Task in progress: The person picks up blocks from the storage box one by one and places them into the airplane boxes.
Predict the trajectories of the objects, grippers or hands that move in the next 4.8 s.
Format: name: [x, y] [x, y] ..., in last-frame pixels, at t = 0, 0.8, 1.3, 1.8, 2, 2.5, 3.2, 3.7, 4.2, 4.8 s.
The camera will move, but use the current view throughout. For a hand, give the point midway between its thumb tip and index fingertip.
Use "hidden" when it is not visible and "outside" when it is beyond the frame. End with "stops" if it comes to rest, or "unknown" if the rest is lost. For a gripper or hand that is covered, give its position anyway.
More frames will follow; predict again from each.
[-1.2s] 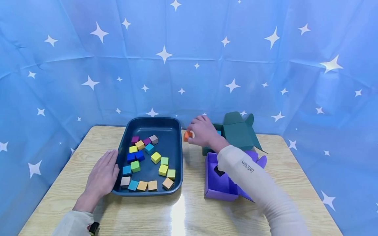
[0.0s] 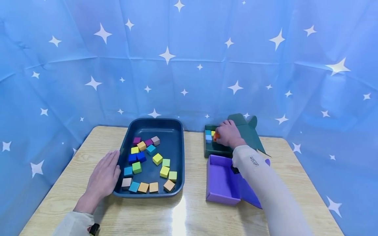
yellow block: [158, 159] [158, 159] [158, 159] [158, 159] [158, 159] [158, 159] [157, 159] [157, 158] [159, 149] [192, 133]
right hand: [221, 138] [219, 139] [219, 138] [207, 133] [196, 135] [167, 153] [161, 158] [159, 159] [163, 149] [196, 135]

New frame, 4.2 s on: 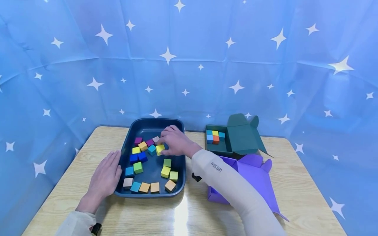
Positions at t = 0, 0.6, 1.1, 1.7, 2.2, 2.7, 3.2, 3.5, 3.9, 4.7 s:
yellow block: [160, 149] [193, 133] [219, 132] [223, 138] stops
right hand: [163, 149] [197, 135] [223, 133] [227, 139] [226, 140] [227, 140] [225, 136] [215, 133] [195, 136] [172, 159]

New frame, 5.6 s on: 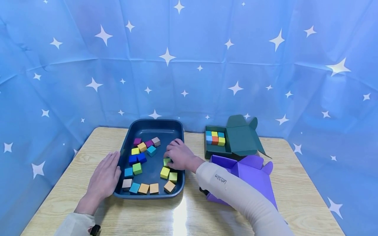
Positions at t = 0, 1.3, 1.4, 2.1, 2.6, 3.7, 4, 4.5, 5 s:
light green block: [167, 162] [175, 147] [181, 143] [209, 136] [212, 141] [209, 143] stops
right hand: [170, 162] [178, 147] [184, 142] [212, 135] [215, 142] [212, 144] [212, 144] [210, 140] [191, 142]

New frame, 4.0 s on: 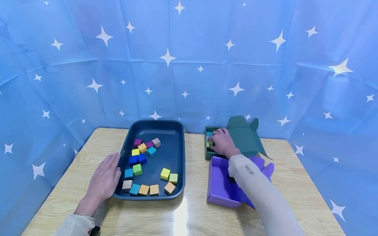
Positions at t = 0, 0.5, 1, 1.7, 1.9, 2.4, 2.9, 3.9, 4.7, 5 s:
yellow block: [165, 174] [165, 174] [165, 174] [165, 174] [165, 174] [165, 174] [164, 172] [194, 141] [220, 142] [218, 143]
right hand: [213, 145] [211, 141] [191, 143] [170, 171] [169, 174] [169, 175] [167, 172] [199, 142] [224, 141] [223, 143]

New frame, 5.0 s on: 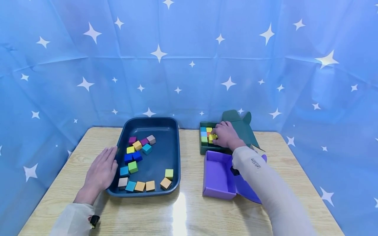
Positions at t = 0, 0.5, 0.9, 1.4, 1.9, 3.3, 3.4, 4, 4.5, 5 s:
yellow-green block: [169, 174] [169, 174] [169, 174] [169, 174] [169, 174] [169, 174] [168, 174] [168, 172] [167, 168] [172, 149]
right hand: [217, 138] [216, 139] [215, 140] [216, 140] [209, 136] [171, 172] [171, 173] [171, 174] [171, 169] [176, 149]

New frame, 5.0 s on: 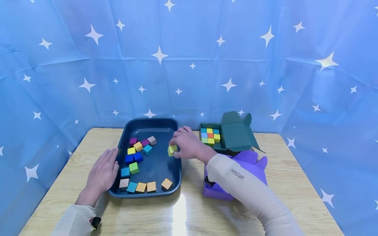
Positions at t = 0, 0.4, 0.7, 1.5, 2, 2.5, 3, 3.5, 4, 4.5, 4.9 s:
yellow-green block: [172, 150] [197, 135] [210, 134] [218, 140] stops
right hand: [176, 150] [200, 136] [212, 135] [221, 141] [222, 141] [222, 140] [215, 136] [186, 144] [170, 173] [169, 185] [169, 186]

